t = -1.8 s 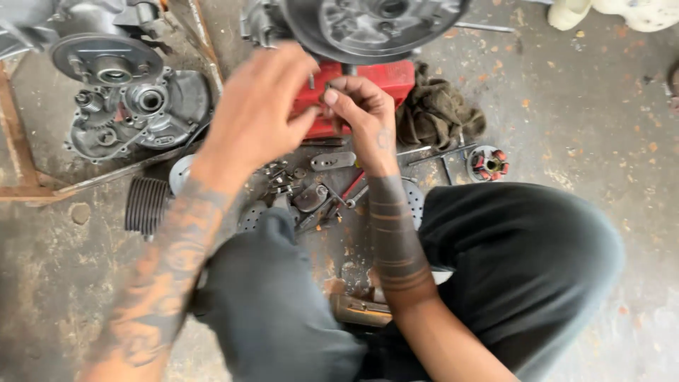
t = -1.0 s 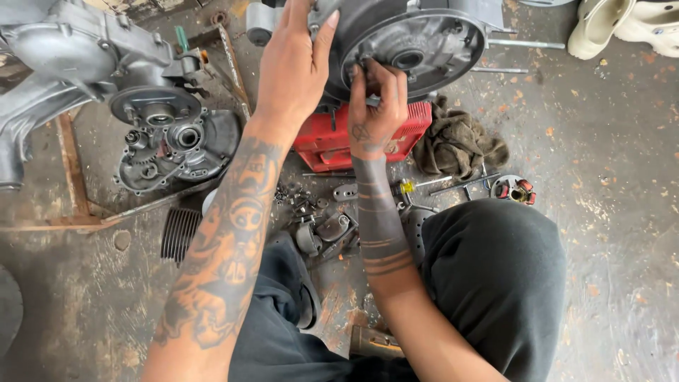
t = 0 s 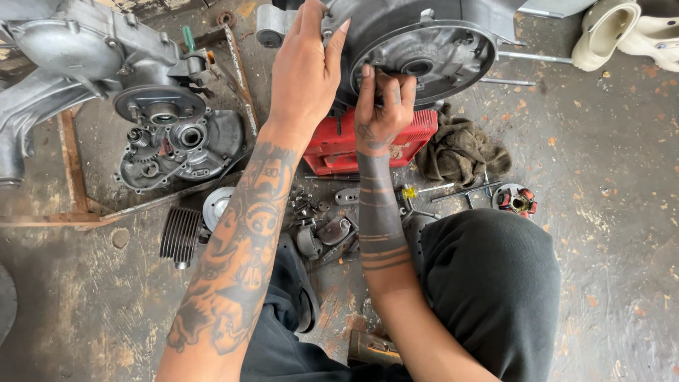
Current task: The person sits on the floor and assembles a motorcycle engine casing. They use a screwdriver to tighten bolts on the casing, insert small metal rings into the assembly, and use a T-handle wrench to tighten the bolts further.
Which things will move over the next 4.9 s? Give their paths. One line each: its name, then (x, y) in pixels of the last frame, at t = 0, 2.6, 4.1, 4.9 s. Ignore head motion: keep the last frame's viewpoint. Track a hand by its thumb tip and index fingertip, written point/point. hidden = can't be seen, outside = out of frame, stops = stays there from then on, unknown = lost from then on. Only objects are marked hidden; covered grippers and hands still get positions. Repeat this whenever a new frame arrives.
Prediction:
black T-handle wrench: (469, 199) (469, 199) (549, 158) (412, 237)
left hand: (343, 29)/(330, 14) (399, 141)/(414, 131) (400, 199)/(395, 199) (397, 144)/(404, 145)
right hand: (367, 68)/(373, 76) (515, 135)/(518, 128) (540, 147)/(536, 136) (433, 287)/(427, 304)

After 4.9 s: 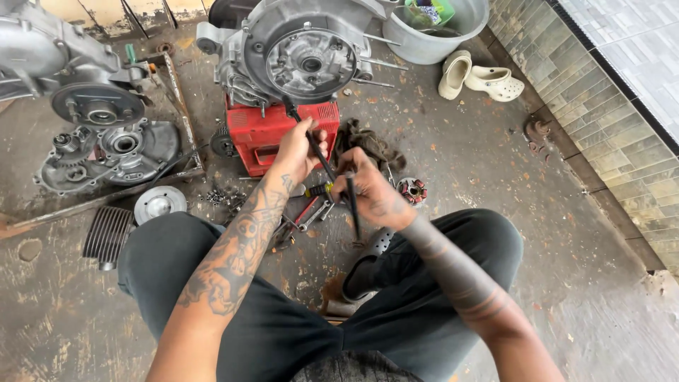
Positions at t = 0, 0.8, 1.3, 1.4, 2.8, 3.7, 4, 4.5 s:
black T-handle wrench: (320, 159) (367, 129) (367, 116) (365, 108) (357, 100) (354, 113) (358, 105) (359, 104)
left hand: (312, 117)/(318, 121) (355, 105)/(359, 96) (349, 95)/(353, 84) (349, 95)/(353, 84) (351, 98)/(361, 90) stops
right hand: (336, 189)/(332, 200) (385, 203)/(385, 157) (366, 182)/(373, 143) (366, 179)/(372, 142) (367, 173)/(366, 151) (379, 200)/(353, 222) (343, 189)/(376, 163) (372, 202)/(358, 210)

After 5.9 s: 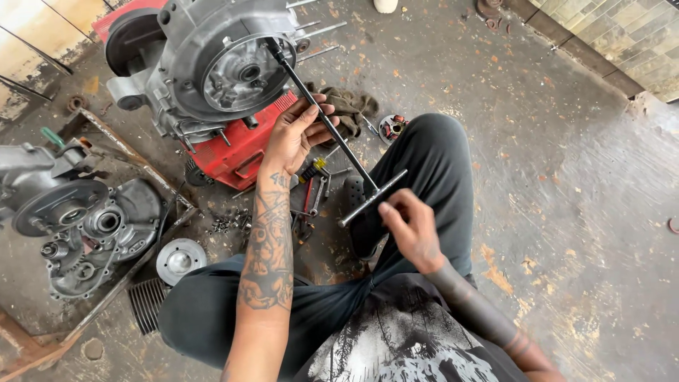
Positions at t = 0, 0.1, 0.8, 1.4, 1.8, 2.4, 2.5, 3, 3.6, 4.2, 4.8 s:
left hand: (315, 108)/(322, 96) (317, 107)/(324, 97) (316, 110)/(323, 100) (315, 105)/(322, 97) (320, 107)/(328, 97) (316, 103)/(321, 95) (314, 101)/(319, 95) (318, 98)/(321, 92) stops
right hand: (386, 199)/(384, 201) (371, 210)/(393, 184) (362, 209)/(380, 167) (377, 202)/(376, 201) (396, 176)/(360, 184) (379, 182)/(357, 180) (384, 180)/(350, 203) (395, 183)/(375, 186) (375, 194)/(368, 195) (365, 199)/(379, 176) (395, 192)/(430, 173)

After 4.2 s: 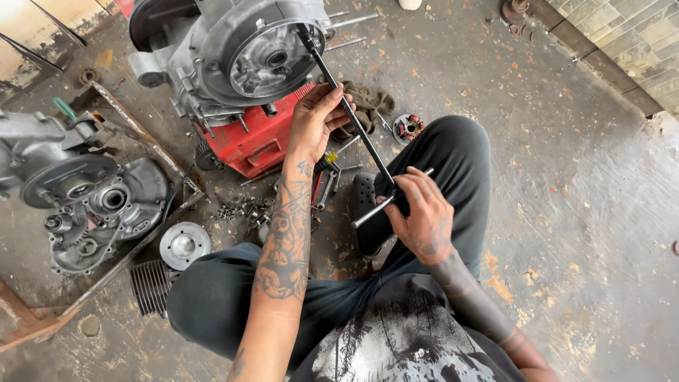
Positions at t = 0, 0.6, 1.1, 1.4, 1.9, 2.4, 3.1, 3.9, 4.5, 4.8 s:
black T-handle wrench: (354, 120) (354, 121) (354, 121) (347, 117) (354, 124) (358, 121) (362, 125) (371, 131) (366, 155) (338, 161)
left hand: (338, 92)/(340, 87) (338, 89)/(338, 87) (338, 90)/(339, 87) (337, 94)/(341, 84) (342, 96)/(348, 90) (346, 96)/(352, 91) (346, 96)/(351, 91) (357, 106)/(357, 102) (357, 137)/(355, 131) (325, 143)/(324, 134)
right hand: (380, 199)/(397, 177) (412, 194)/(449, 178) (367, 184)/(381, 155) (376, 186)/(375, 165) (409, 185)/(426, 156) (369, 187)/(379, 159) (376, 187)/(386, 154) (393, 187)/(396, 157) (399, 214)/(400, 186) (375, 216)/(375, 187)

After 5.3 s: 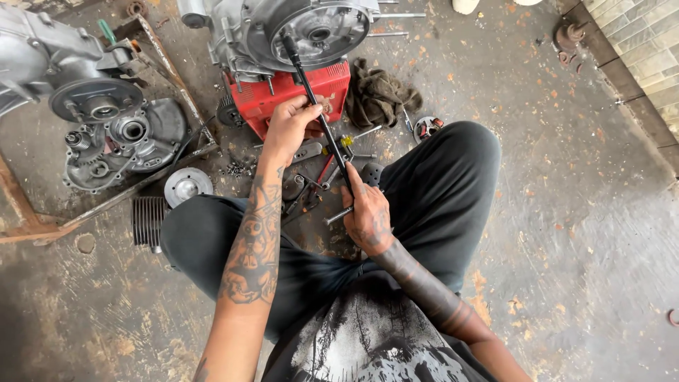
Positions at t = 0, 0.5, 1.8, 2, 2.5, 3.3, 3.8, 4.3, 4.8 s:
black T-handle wrench: (327, 129) (316, 129) (304, 128) (301, 131) (304, 142) (306, 138) (308, 144) (311, 146) (305, 135)
left hand: (320, 109)/(322, 99) (308, 105)/(314, 96) (302, 108)/(297, 106) (304, 105)/(301, 99) (309, 110)/(297, 110) (301, 102)/(303, 104) (301, 95)/(313, 102) (312, 96)/(313, 100) (305, 95)/(297, 95)
right hand: (344, 190)/(349, 163) (329, 188)/(327, 166) (298, 142)/(307, 145) (294, 138)/(297, 143) (290, 135)/(298, 133) (302, 130)/(304, 129) (312, 125)/(306, 128) (303, 131)/(307, 134) (308, 132)/(312, 137)

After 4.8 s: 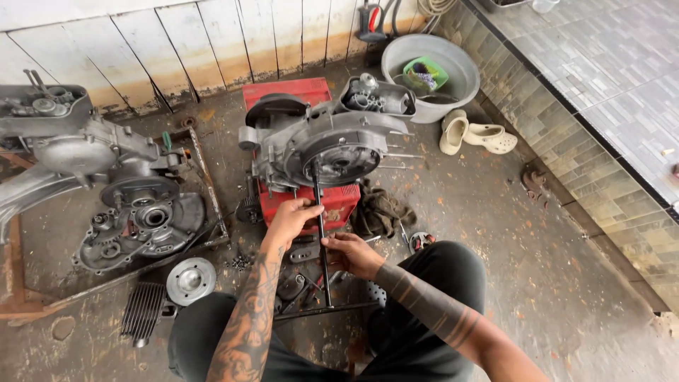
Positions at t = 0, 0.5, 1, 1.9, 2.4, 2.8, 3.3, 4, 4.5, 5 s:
black T-handle wrench: (321, 242) (321, 246) (316, 247) (318, 248) (320, 244) (323, 236) (333, 231) (332, 221) (339, 233) (340, 232)
left hand: (327, 210)/(319, 208) (323, 219)/(320, 219) (323, 215)/(320, 218) (323, 216)/(323, 216) (319, 211)/(322, 213) (325, 212)/(328, 213) (342, 220)/(337, 220) (320, 152)/(297, 124) (316, 157)/(293, 135) (314, 158)/(292, 135)
right hand: (325, 240)/(327, 244) (324, 240)/(318, 243) (315, 246)/(314, 249) (315, 240)/(318, 245) (327, 319)/(318, 268) (315, 299)/(328, 263) (345, 281)/(342, 262) (344, 275)/(340, 258) (363, 272)/(353, 278) (364, 276)/(347, 264)

